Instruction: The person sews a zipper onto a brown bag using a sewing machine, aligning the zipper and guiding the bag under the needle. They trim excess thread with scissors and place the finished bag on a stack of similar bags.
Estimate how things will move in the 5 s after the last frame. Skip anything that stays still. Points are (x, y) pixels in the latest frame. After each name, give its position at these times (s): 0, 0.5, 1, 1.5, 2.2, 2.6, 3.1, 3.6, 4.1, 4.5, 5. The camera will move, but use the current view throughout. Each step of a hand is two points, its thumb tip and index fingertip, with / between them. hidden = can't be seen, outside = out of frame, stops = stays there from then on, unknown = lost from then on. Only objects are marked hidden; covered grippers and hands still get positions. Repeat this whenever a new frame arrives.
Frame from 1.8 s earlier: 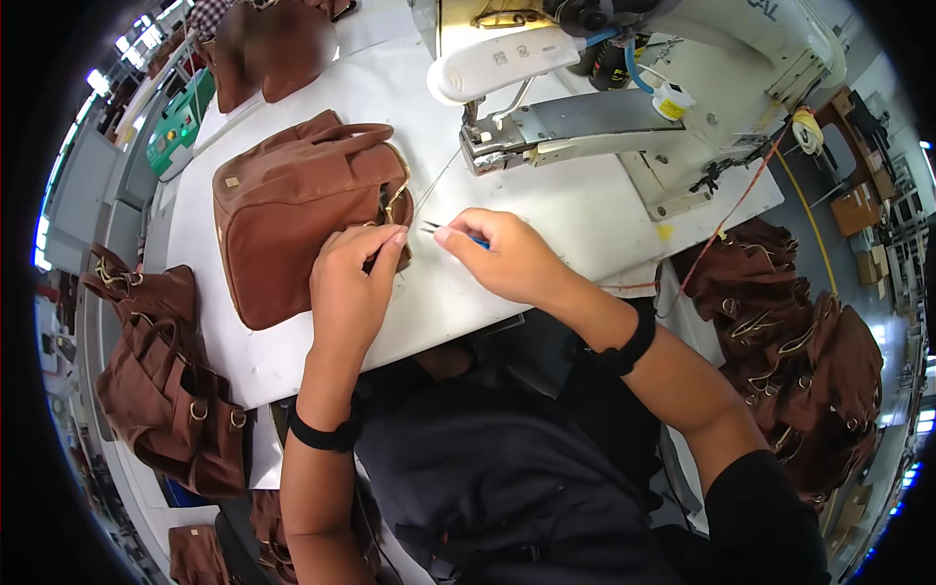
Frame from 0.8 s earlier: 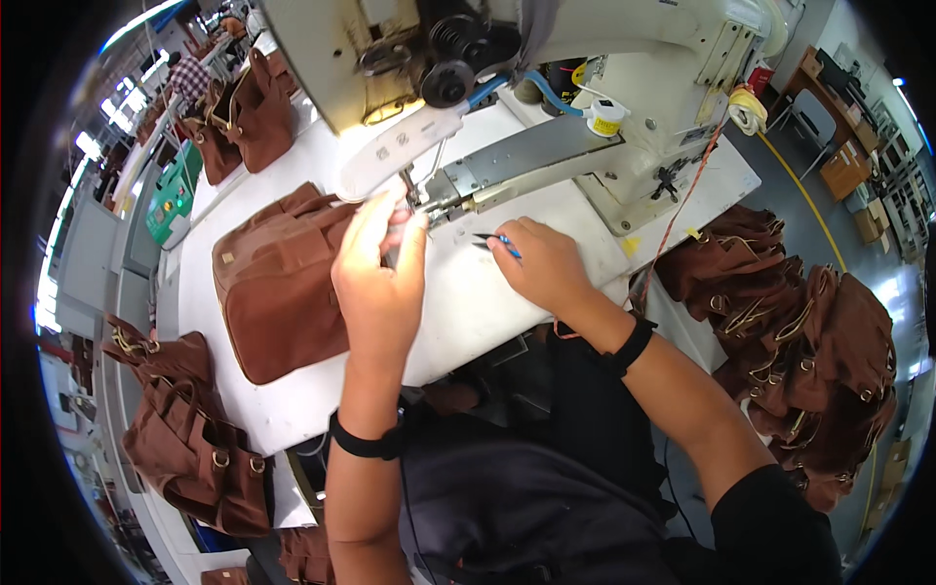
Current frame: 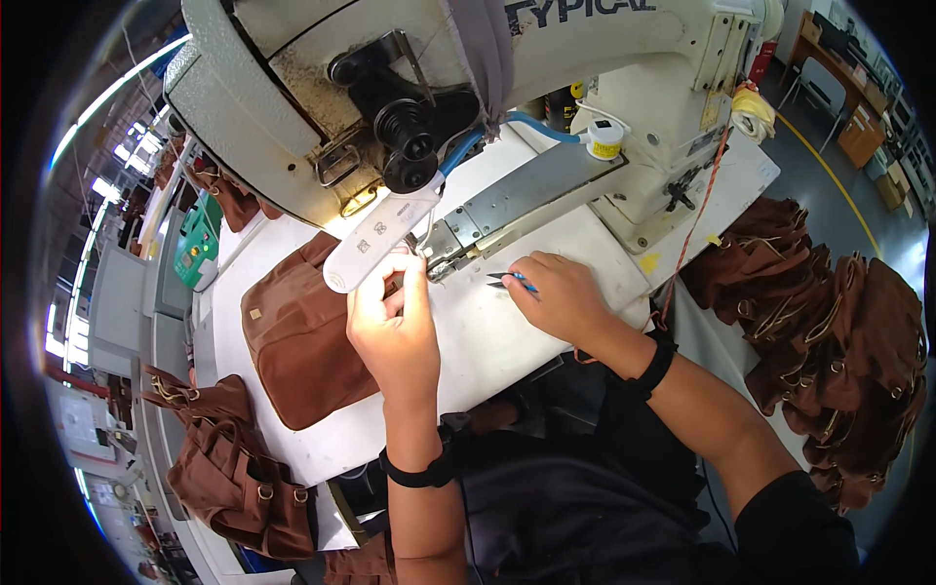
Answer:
blue thread snips: (516, 282) (516, 285) (527, 294) (514, 245) (515, 230) (502, 236) (504, 244) (500, 251) (512, 252) (510, 256) (482, 259)
thin sewing thread: (418, 256) (402, 254) (401, 255) (438, 275) (420, 268) hidden hidden hidden hidden hidden (412, 264)
left hand: (411, 263)/(407, 260) (390, 266)/(391, 259) (393, 266)/(390, 261) (440, 284)/(443, 282) (387, 268)/(404, 299) (394, 269)/(414, 299) (399, 269)/(418, 299) (385, 269)/(407, 298) stops
right hand: (512, 284)/(520, 280) (512, 285)/(519, 281) (517, 305)/(516, 276) (500, 262)/(495, 227) (502, 245)/(492, 218) (471, 250)/(465, 238) (464, 257)/(467, 253) (460, 265)/(465, 259) (477, 265)/(471, 245) (472, 270)/(466, 248) (472, 267)/(466, 251)

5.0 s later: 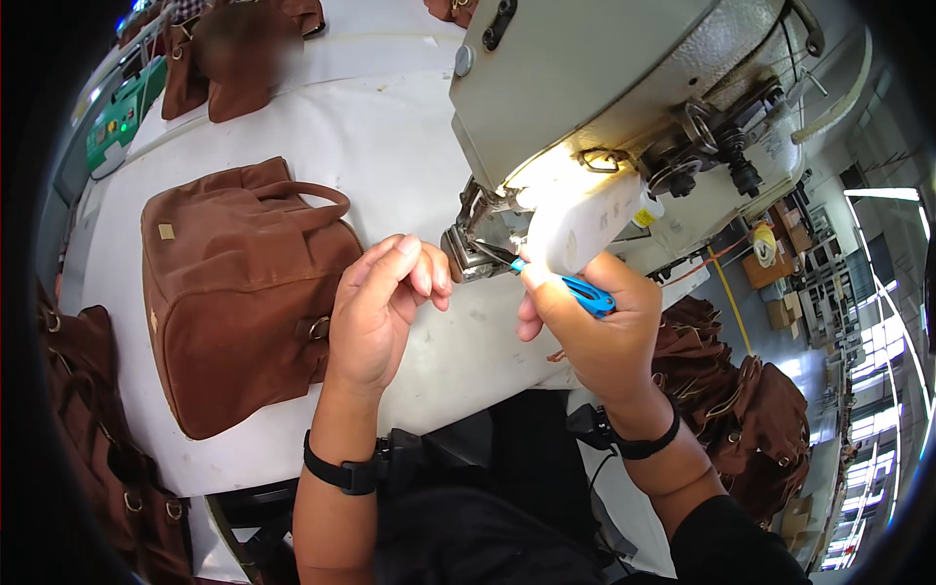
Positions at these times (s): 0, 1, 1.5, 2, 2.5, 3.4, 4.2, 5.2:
blue thread snips: (547, 278) (548, 239) (544, 243) (562, 260) (566, 280) (572, 292) (570, 297) (573, 301)
thin sewing thread: (436, 249) (471, 202) hidden hidden hidden hidden hidden hidden
left hand: (401, 237)/(415, 289) (461, 218)/(467, 187) (471, 218)/(467, 196) (471, 219)/(456, 192) (462, 221)/(449, 184) (460, 223)/(455, 202) (445, 216)/(441, 183) (438, 211)/(443, 187)
right hand: (533, 282)/(525, 262) (573, 252)/(547, 218) (573, 253)/(539, 224) (589, 269)/(559, 245) (590, 290)/(566, 269) (599, 300)/(570, 282) (597, 303)/(569, 290) (600, 306)/(568, 295)

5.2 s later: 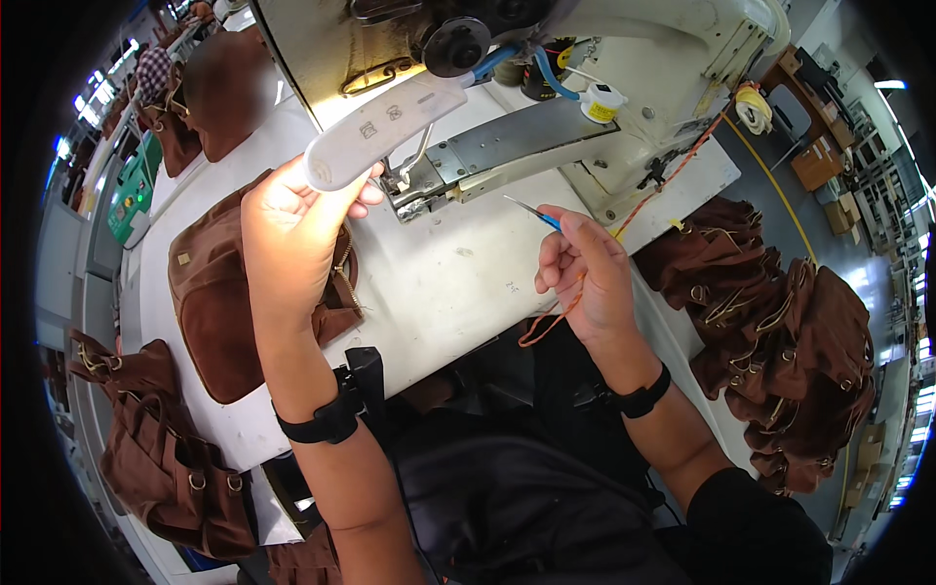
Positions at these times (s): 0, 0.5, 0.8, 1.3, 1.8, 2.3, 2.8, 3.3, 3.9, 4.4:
blue thread snips: (546, 218) (548, 219) (539, 222) (552, 222) (531, 255) (512, 260) (513, 261) (506, 261) (523, 253) (499, 253)
thin sewing thread: hidden hidden hidden (373, 191) (382, 217) (382, 217) (382, 217) (382, 217) (375, 211) (403, 230)
left hand: (359, 171)/(365, 150) (368, 172)/(365, 145) (375, 167)/(367, 137) (341, 179)/(342, 163) (333, 361)/(352, 357) (379, 350)/(383, 339) (335, 272)/(362, 290) (371, 311)/(383, 331) (350, 214)/(363, 199) (369, 210)/(380, 209)
right hand: (575, 217)/(542, 212) (576, 217)/(543, 212) (567, 220)/(535, 215) (578, 221)/(546, 216) (520, 259)/(515, 241) (500, 268)/(496, 250) (501, 267)/(497, 250) (494, 268)/(490, 249) (511, 271)/(508, 230) (487, 267)/(488, 236)

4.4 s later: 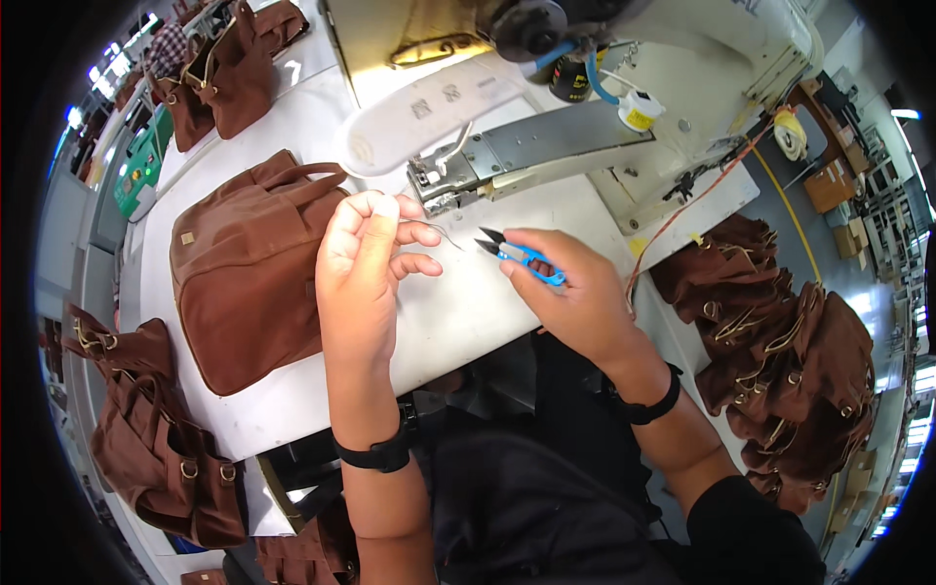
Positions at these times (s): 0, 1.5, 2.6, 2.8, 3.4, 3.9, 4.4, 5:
thin sewing thread: (427, 225) hidden (418, 214) (401, 197) hidden hidden (408, 211) (418, 216)
sewing machine handwheel: hidden (802, 40) (802, 30) (827, 42) hidden hidden (811, 44) (811, 44)
left hand: (392, 201)/(402, 201) (406, 231)/(402, 197) (376, 206)/(392, 215) (352, 211)/(382, 224) unknown
right hand: (509, 270)/(512, 237) (812, 23)/(798, 26) outside/(767, 2) (839, 29)/(829, 26) (743, 367)/(741, 360) (782, 353)/(775, 348) (765, 330)/(759, 327) (583, 237)/(576, 222)

